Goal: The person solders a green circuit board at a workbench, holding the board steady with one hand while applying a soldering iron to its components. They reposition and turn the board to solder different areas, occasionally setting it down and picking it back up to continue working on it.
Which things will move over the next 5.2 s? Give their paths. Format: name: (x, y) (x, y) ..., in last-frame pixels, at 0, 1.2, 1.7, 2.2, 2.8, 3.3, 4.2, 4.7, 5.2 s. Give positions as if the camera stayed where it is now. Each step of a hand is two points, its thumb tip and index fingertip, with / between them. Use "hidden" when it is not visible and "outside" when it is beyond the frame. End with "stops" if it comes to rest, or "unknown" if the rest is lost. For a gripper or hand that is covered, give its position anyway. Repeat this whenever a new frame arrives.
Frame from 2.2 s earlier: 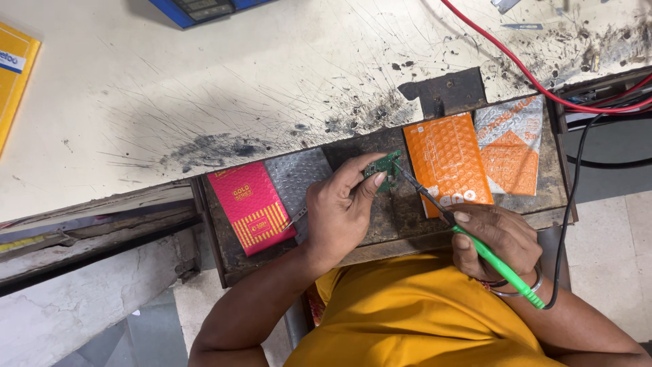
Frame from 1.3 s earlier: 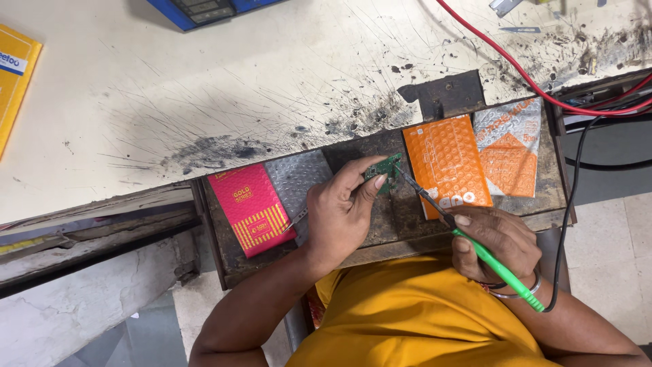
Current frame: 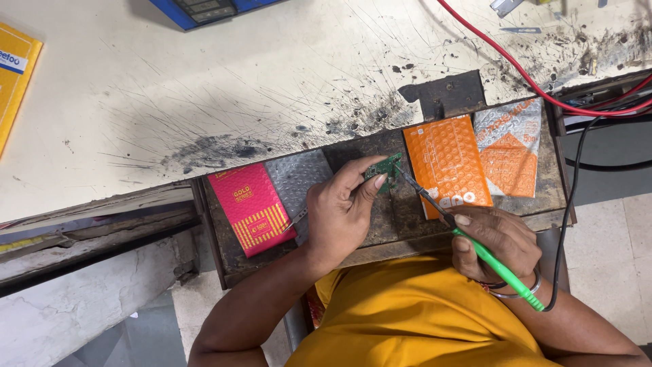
green circuit board: (383, 171) (383, 171) (381, 167) (384, 169) (381, 167) (381, 167) (407, 204) stops
green-handled soldering iron: (471, 241) (470, 241) (474, 243) (472, 242) (465, 237) (465, 235) (492, 202) (474, 197) (470, 195)
left hand: (383, 176)/(382, 155) (384, 177)/(383, 156) (381, 172)/(377, 152) (386, 175)/(381, 153) (382, 173)/(378, 152) (383, 172)/(378, 151) (400, 200)/(411, 170) (407, 200)/(414, 175) (404, 202)/(413, 180)
right hand: (461, 227)/(464, 218) (458, 227)/(463, 218) (465, 232)/(466, 219) (460, 233)/(463, 218) (454, 226)/(459, 213) (455, 223)/(460, 212) (459, 214)/(466, 209) (442, 212)/(453, 204) (441, 213)/(454, 205)

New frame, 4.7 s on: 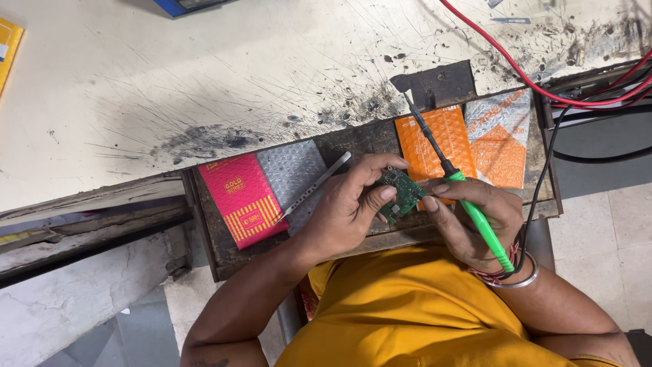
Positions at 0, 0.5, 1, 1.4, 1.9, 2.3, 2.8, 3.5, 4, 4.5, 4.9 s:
green circuit board: (399, 194) (399, 195) (397, 195) (395, 194) (395, 191) (397, 190) (402, 199) (384, 180) (382, 194) stops
green-handled soldering iron: (459, 183) (456, 182) (455, 182) (453, 181) (450, 176) (453, 172) (460, 188) (479, 181) (434, 181) (439, 181) (442, 183)
left hand: (395, 187)/(402, 162) (393, 189)/(402, 168) (394, 189)/(401, 168) (391, 188)/(400, 168) (389, 187)/(398, 166) (391, 183)/(398, 162) (393, 195)/(398, 189) (385, 196)/(396, 151) (398, 199)/(400, 217) (400, 198)/(410, 195) (401, 200)/(408, 200)
right hand: (430, 199)/(440, 190) (428, 200)/(441, 192) (427, 202)/(441, 195) (424, 200)/(441, 195) (421, 197)/(439, 191) (426, 192)/(442, 182) (430, 208)/(448, 205) (442, 193)/(458, 190) (411, 193)/(422, 194) (418, 193)/(428, 195) (422, 191)/(428, 196)

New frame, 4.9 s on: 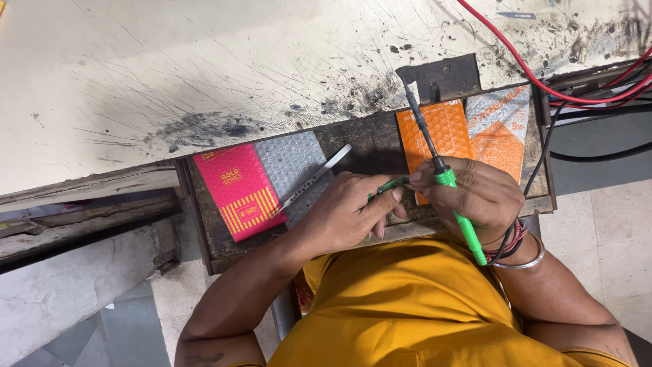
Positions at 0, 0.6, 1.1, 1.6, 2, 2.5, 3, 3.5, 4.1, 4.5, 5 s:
green circuit board: (388, 188) (387, 188) (392, 201) (393, 205) (392, 206) (392, 207) (392, 195) (381, 170) (381, 170) (380, 167) (380, 164)
green-handled soldering iron: (444, 175) (442, 178) (454, 167) (445, 165) (452, 169) (446, 167) (505, 204) (504, 236) (489, 234) (481, 230) (475, 222)
left hand: (402, 192)/(409, 193) (401, 191)/(402, 203) (397, 196)/(403, 217) (397, 202)/(401, 220) (391, 200)/(414, 210) (399, 205)/(394, 226) (388, 194)/(411, 194) (375, 169)/(377, 178) stops
right hand: (424, 184)/(431, 188) (421, 183)/(432, 193) (422, 180)/(433, 176) (409, 185)/(424, 175) (416, 185)/(426, 173) (416, 190)/(424, 178) (508, 200)/(511, 178) (499, 235)/(501, 215) (473, 235)/(480, 219) (461, 230)/(469, 219) (454, 225)/(463, 217)

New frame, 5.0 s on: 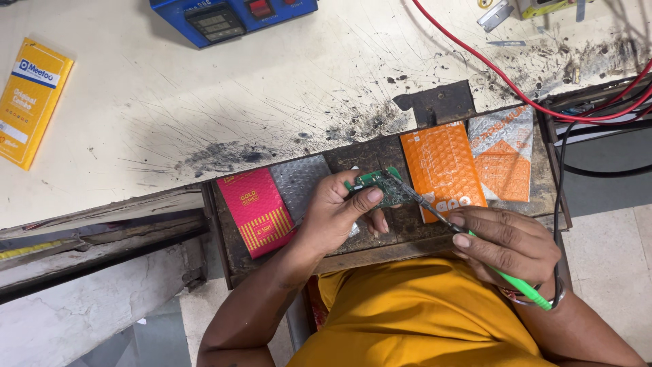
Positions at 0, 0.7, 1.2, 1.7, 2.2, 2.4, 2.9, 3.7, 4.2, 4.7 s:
green circuit board: (381, 187) (381, 188) (380, 186) (370, 186) (371, 184) (373, 179) (367, 172) stops
green-handled soldering iron: (471, 242) (473, 239) (474, 242) (513, 229) (525, 227) (524, 228) (491, 228) (464, 235) stops
left hand: (377, 191)/(380, 200) (376, 191)/(377, 198) (373, 189)/(376, 194) (378, 194)/(389, 177) (373, 192)/(384, 169) (386, 194)/(380, 160) (372, 178)/(366, 148) (372, 177)/(363, 157) stops
right hand: (452, 244)/(458, 236) (459, 239)/(463, 227) (453, 245)/(461, 231) (510, 242)/(508, 215) (529, 241)/(528, 212) (524, 241)/(522, 212) (481, 227)/(484, 208) (448, 231)/(453, 220) (448, 230)/(452, 218) (447, 227)/(448, 216)

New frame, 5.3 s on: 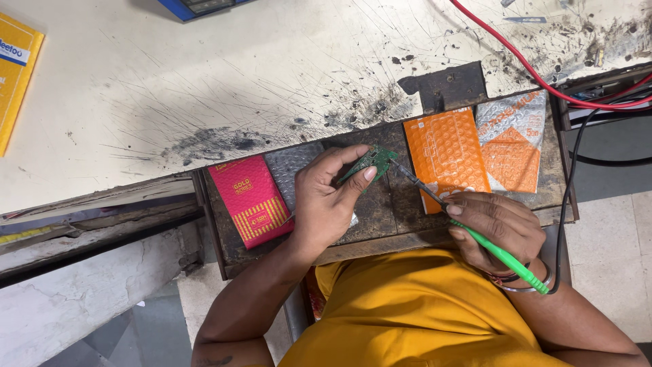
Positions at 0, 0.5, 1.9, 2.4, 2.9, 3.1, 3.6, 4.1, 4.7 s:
green circuit board: (369, 164) (365, 164) (393, 191) (395, 195) (394, 193) (392, 192) (387, 191) (379, 183) (368, 167)
green-handled soldering iron: (469, 228) (464, 227) (465, 189) (465, 191) (465, 191) (463, 192) (460, 196) (475, 194) (498, 251)
left hand: (374, 170)/(370, 149) (372, 168)/(368, 147) (389, 199)/(390, 172) (391, 202)/(394, 177) (391, 199)/(396, 176) (389, 198)/(396, 173) (403, 208)/(404, 185) (397, 198)/(395, 177) (388, 178)/(383, 161)
right hand: (454, 217)/(455, 208) (443, 220)/(448, 207) (428, 200)/(448, 190) (433, 202)/(449, 196) (429, 205)/(447, 195) (426, 204)/(447, 196) (419, 202)/(444, 196) (452, 203)/(454, 191) (491, 245)/(491, 224)

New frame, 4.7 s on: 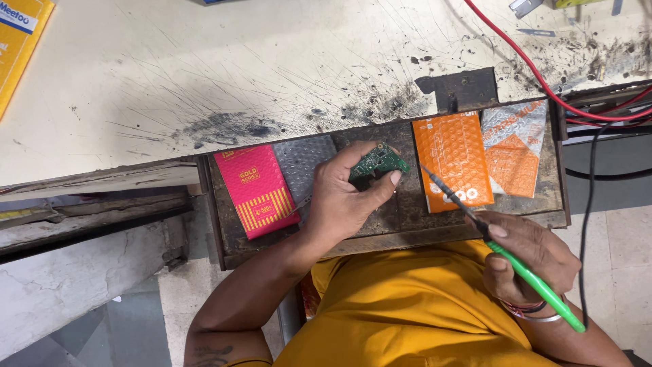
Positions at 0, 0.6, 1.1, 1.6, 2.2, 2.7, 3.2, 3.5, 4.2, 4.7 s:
green circuit board: (379, 163) (377, 164) (378, 164) (376, 166) (371, 169) (369, 168) (369, 170) (368, 170) (373, 163) (371, 164)
green-handled soldering iron: (501, 250) (484, 249) (482, 248) (472, 258) (462, 262) (459, 262) (459, 262) (458, 262) (463, 255) (458, 257)
left hand: (398, 175)/(394, 158) (396, 172)/(391, 155) (395, 172)/(387, 148) (392, 172)/(388, 149) (386, 174)/(382, 154) (384, 173)/(380, 157) (383, 174)/(379, 156) (383, 173)/(380, 159) (390, 168)/(389, 152) (389, 170)/(388, 153)
right hand: (495, 244)/(495, 224) (473, 242)/(473, 224) (468, 239)/(469, 224) (457, 241)/(453, 228) (446, 247)/(443, 232) (442, 248)/(439, 231) (441, 248)/(438, 231) (440, 247)/(439, 230) (447, 239)/(445, 225) (441, 241)/(439, 228)

